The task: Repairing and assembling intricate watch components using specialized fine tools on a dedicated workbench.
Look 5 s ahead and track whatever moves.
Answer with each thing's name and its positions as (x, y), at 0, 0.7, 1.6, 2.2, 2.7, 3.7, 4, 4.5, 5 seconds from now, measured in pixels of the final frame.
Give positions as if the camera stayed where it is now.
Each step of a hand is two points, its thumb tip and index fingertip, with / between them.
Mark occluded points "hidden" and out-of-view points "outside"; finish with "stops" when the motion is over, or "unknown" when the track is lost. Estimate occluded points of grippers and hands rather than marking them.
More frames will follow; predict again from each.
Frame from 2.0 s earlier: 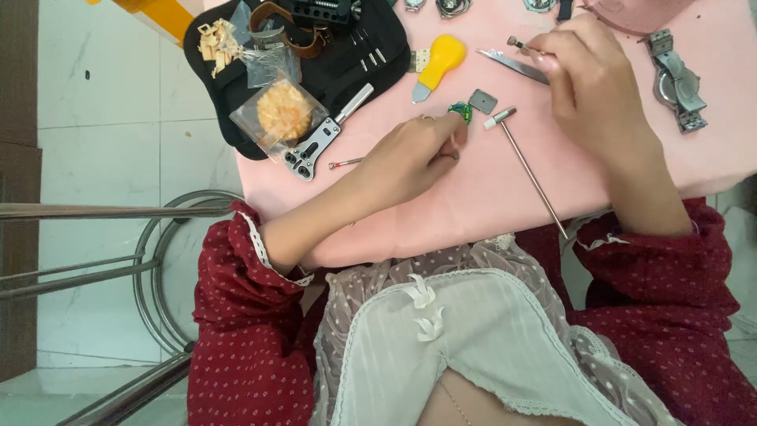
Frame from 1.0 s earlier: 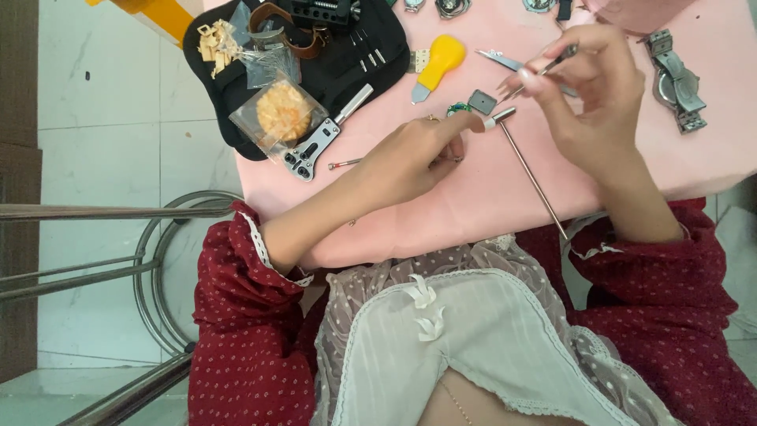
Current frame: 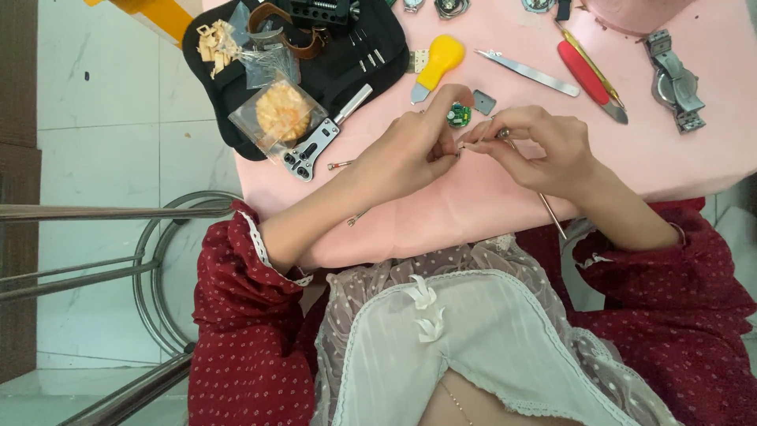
steel link watch band: (454, 154) (452, 149) (453, 153) (447, 154) (445, 149) (438, 144) stops
left hand: (448, 161)/(470, 103) (443, 158)/(471, 102) (445, 159)/(469, 105) (443, 157)/(458, 137) (442, 157)/(452, 142) (443, 151)/(454, 145) (448, 152)/(460, 147) (448, 153)/(459, 147) (447, 151)/(455, 139)
right hand: (474, 139)/(488, 134) (473, 142)/(484, 137) (471, 142)/(481, 141) (468, 148)/(477, 148) (469, 143)/(479, 143) (475, 139)/(483, 137) (477, 134)/(486, 133) (473, 141)/(482, 140) (478, 138)/(481, 140)

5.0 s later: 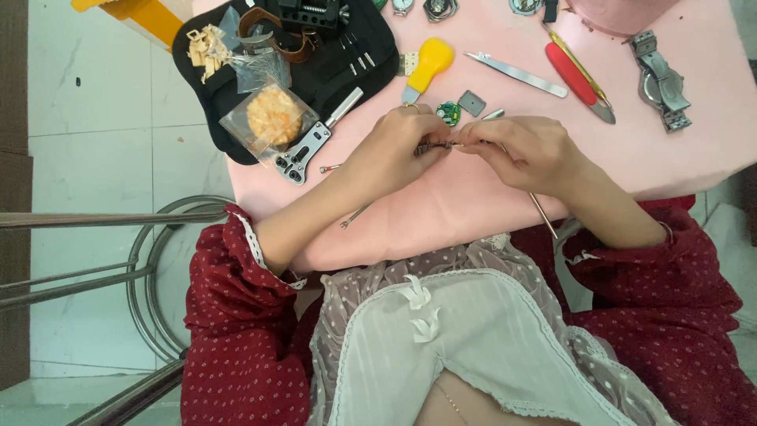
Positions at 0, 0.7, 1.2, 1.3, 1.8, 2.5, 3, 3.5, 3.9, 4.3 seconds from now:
small steel pin punch: (468, 143) (471, 139) (473, 137) (473, 136) (472, 133) (471, 130) (463, 121) (469, 134) (468, 140) hidden
right hand: (468, 140)/(471, 141) (462, 141)/(457, 141) (457, 135)/(453, 129) (464, 135)/(463, 128) (464, 140)/(464, 140) (459, 130)/(460, 120) (451, 122)/(454, 116) (457, 134)/(460, 131) (459, 138)/(462, 137) (463, 143)/(462, 151)

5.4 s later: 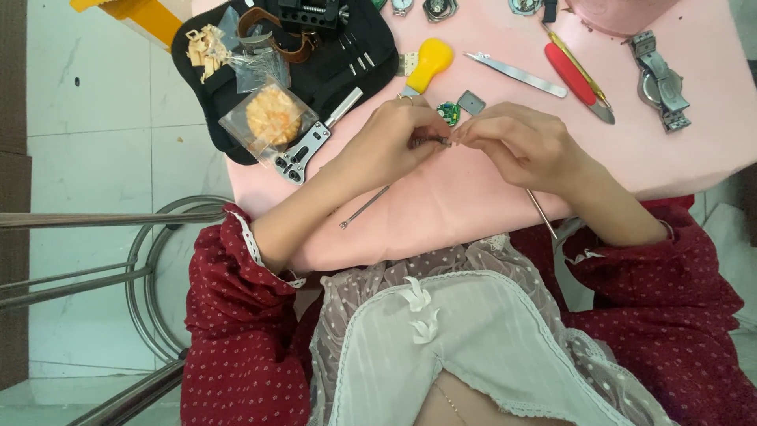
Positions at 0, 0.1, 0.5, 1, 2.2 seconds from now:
small steel pin punch: hidden hidden hidden (431, 121) (457, 108)
steel link watch band: (431, 141) (430, 139) (431, 140) (430, 140) (453, 146)
left hand: (436, 150)/(447, 139) (437, 147)/(448, 136) (433, 147)/(446, 131) (433, 147)/(439, 96) (463, 129)/(437, 138)
right hand: (463, 135)/(461, 137) (463, 134)/(461, 136) (458, 128)/(457, 125) (444, 123)/(431, 118) (444, 116)/(453, 113)

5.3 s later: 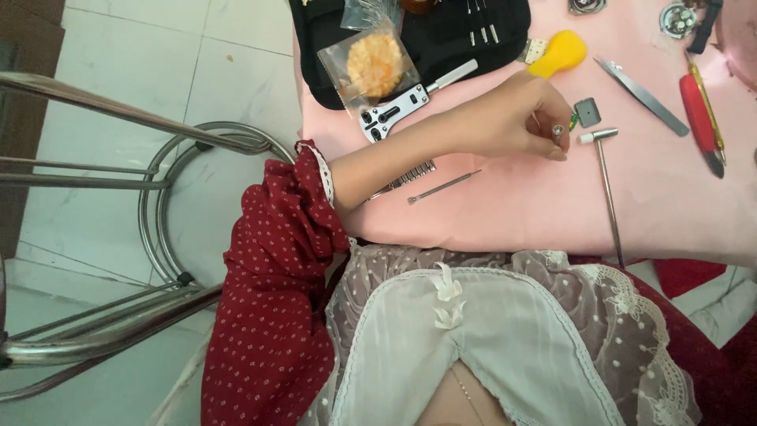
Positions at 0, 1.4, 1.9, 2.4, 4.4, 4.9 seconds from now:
small steel pin punch: (556, 133) (536, 138) (493, 142) (474, 130) (476, 132) (487, 131)
steel link watch band: (410, 176) (394, 186) (378, 197) (360, 208) (482, 157) (490, 158)
left hand: (563, 158)/(557, 154) (542, 157)/(535, 155) (514, 157)/(509, 153) (489, 156)/(485, 153) (493, 155)/(490, 152) (504, 153)/(494, 154)

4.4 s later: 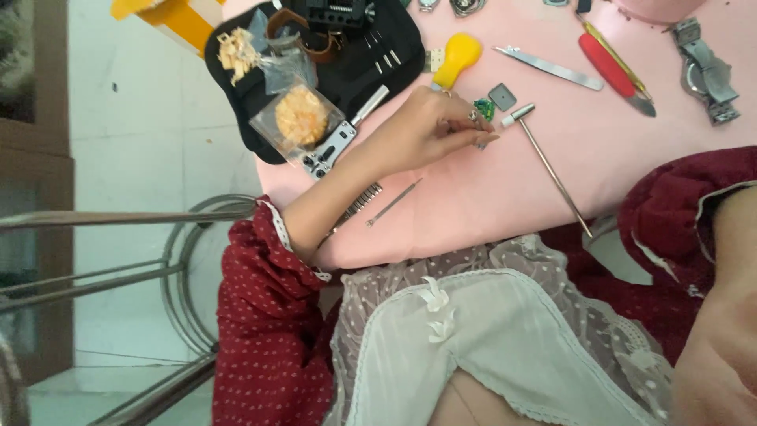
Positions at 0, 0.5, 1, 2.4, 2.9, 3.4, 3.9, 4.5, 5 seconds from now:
small watchmaker's hammer with white tip: (550, 167) (550, 167) (559, 168) (571, 125) (534, 124) (550, 119) (550, 115) (568, 131) (554, 126)
left hand: (492, 142)/(489, 139) (503, 140)/(494, 141) (493, 141)/(479, 141) (490, 137)/(475, 139) (491, 136)/(473, 138) (493, 136)/(474, 139) (493, 139)/(471, 142) (491, 139)/(466, 142) (488, 137)/(473, 142)

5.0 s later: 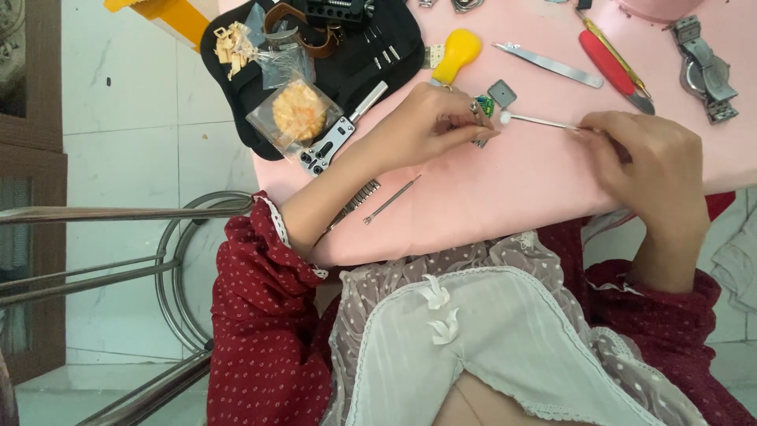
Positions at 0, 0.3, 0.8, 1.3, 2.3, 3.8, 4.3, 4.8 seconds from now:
small watchmaker's hammer with white tip: (556, 124) (568, 113) (576, 90) (520, 104) (538, 116) (560, 101) stops
left hand: (490, 136)/(474, 141) (491, 136)/(473, 140) (491, 137)/(482, 140) (490, 137)/(489, 136) (493, 142)/(484, 142) (484, 112)/(497, 124) (483, 114)/(496, 123) (485, 120)/(472, 138)
right hand: (586, 124)/(589, 128) (604, 126)/(590, 111) (599, 74)/(595, 85) (587, 82)/(532, 97) (579, 110)/(548, 113) (572, 102)/(563, 96) (576, 106)/(562, 98) (569, 103)/(560, 97)

